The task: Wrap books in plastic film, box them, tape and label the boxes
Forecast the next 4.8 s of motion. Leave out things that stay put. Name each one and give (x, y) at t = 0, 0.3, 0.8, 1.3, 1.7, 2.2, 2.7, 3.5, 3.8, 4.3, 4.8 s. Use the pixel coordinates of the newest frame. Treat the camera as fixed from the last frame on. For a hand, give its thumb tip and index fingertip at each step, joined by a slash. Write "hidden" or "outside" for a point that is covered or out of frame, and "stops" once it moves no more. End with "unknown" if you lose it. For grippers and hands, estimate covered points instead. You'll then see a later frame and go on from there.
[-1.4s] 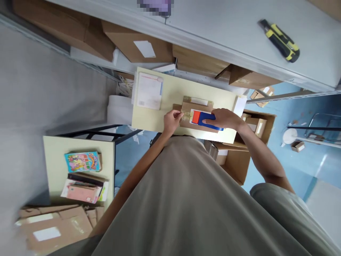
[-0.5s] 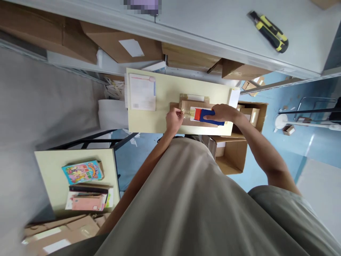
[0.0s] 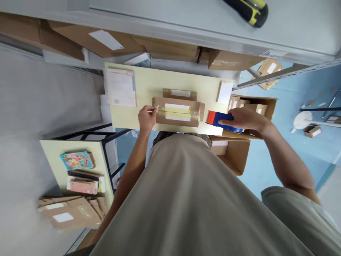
small cardboard box with white labels: (178, 112) (178, 112) (178, 112) (178, 112) (178, 112) (178, 112) (173, 110) (165, 107) (170, 97) (173, 105) (170, 99)
orange and blue tape dispenser: (222, 120) (221, 116) (207, 114) (198, 116) (192, 68) outside outside stops
left hand: (156, 110)/(155, 109) (156, 109)/(155, 108) (156, 109)/(155, 109) (142, 105)/(142, 106) (135, 90)/(132, 78) (137, 51)/(136, 24) unknown
right hand: (215, 122)/(228, 125) (216, 119)/(226, 119) (206, 118)/(212, 114) (197, 118)/(204, 116) (191, 81)/(201, 74) outside unknown

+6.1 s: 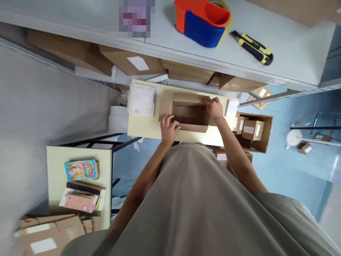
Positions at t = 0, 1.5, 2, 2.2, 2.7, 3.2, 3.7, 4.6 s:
small cardboard box with white labels: (189, 114) (199, 114) (199, 114) (199, 114) (199, 114) (199, 114) (192, 119) (191, 116)
film-wrapped white and blue book: (143, 100) (126, 95) (174, 102) (188, 105) (204, 111) (191, 120) (196, 118) (196, 118)
left hand: (179, 127)/(180, 126) (120, 97)/(120, 97) (161, 112)/(159, 108) (173, 112)/(171, 106) (193, 103)/(195, 100) (181, 115)/(185, 113) (179, 122)/(183, 112) (176, 119)/(167, 100)
right hand: (205, 102)/(202, 100) (191, 116)/(188, 113) (183, 109)/(186, 99) (195, 109)/(193, 103) (201, 103)/(199, 101) (193, 115)/(191, 114) (203, 121)/(200, 114) (206, 121)/(208, 111)

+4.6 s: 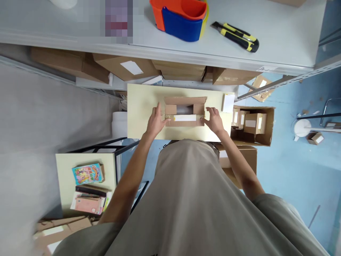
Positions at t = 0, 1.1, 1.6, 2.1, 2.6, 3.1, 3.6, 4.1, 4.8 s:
orange and blue tape dispenser: (180, 18) (180, 18) (180, 18) (180, 18) (177, 50) (180, 116) (173, 129) (174, 130) (176, 114)
left hand: (171, 118)/(160, 100) (169, 117)/(171, 112) (169, 116)/(172, 113) (176, 72)/(177, 56) (174, 82)/(171, 77) (177, 129)/(176, 129) (158, 119)/(163, 115) (166, 120)/(168, 123) (162, 111)/(163, 117)
right hand: (201, 117)/(203, 107) (202, 118)/(199, 115) (201, 118)/(199, 113) (184, 54)/(185, 31) (180, 69)/(184, 60) (175, 124)/(177, 121) (172, 137)/(177, 132) (171, 133)/(181, 135) (170, 118)/(191, 121)

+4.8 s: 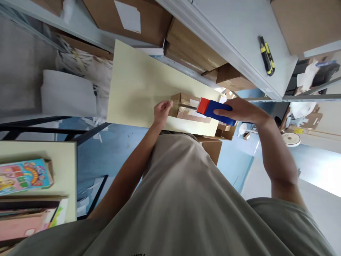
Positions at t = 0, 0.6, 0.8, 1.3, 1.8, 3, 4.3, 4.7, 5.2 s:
small cardboard box with white labels: (191, 108) (191, 108) (191, 108) (193, 113) (194, 111) (191, 111) (180, 107) (188, 109) (184, 94)
orange and blue tape dispenser: (215, 110) (205, 107) (203, 107) (199, 108) (210, 111) (226, 114) (213, 111) (213, 110) (207, 110)
left hand: (174, 99)/(171, 105) (175, 102)/(174, 105) (174, 104)/(170, 105) (185, 112)/(184, 106) (183, 114)/(182, 106) (181, 109)/(177, 106) (169, 100)/(165, 101) (175, 106)/(170, 107) (168, 102)/(162, 100)
right hand: (211, 113)/(225, 119) (197, 109)/(210, 111) (196, 109)/(209, 112) (191, 110)/(205, 110) (205, 113)/(214, 111) (224, 116)/(230, 116) (215, 109)/(207, 115) (216, 107)/(209, 115) (209, 109)/(200, 112)

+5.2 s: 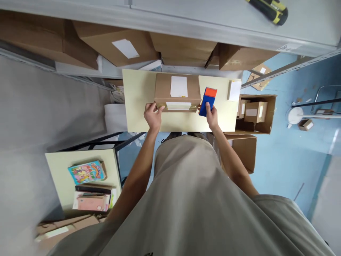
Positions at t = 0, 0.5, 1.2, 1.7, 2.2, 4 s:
small cardboard box with white labels: (178, 92) (176, 98) (176, 98) (176, 98) (176, 98) (179, 101)
orange and blue tape dispenser: (208, 102) (206, 117) (213, 129) (209, 131) (204, 130) (205, 121)
left hand: (165, 104)/(160, 104) (159, 118)/(151, 111) (203, 134)/(202, 131) (200, 133)/(198, 132) (191, 129)/(189, 130) (182, 112)/(180, 115)
right hand: (205, 100)/(201, 106) (205, 119)/(205, 120) (213, 135)/(213, 132) (209, 139)/(207, 130) (207, 135)/(209, 127) (204, 128)/(205, 123)

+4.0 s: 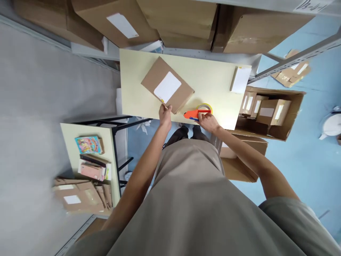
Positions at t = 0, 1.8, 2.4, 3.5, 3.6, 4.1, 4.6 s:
orange and blue tape dispenser: (198, 113) (196, 102) (180, 111) (194, 105) (191, 108) (205, 89) hidden
left hand: (171, 99)/(171, 103) (169, 96)/(152, 72) (188, 89)/(174, 67) (184, 100)/(183, 80) (183, 104)/(186, 89) (183, 106)/(188, 95) (180, 107)/(189, 93)
right hand: (196, 121)/(199, 115) (197, 107)/(196, 103) (181, 115)/(177, 115) (195, 111)/(195, 107) (194, 115)/(193, 109) (200, 94)/(205, 90) unknown

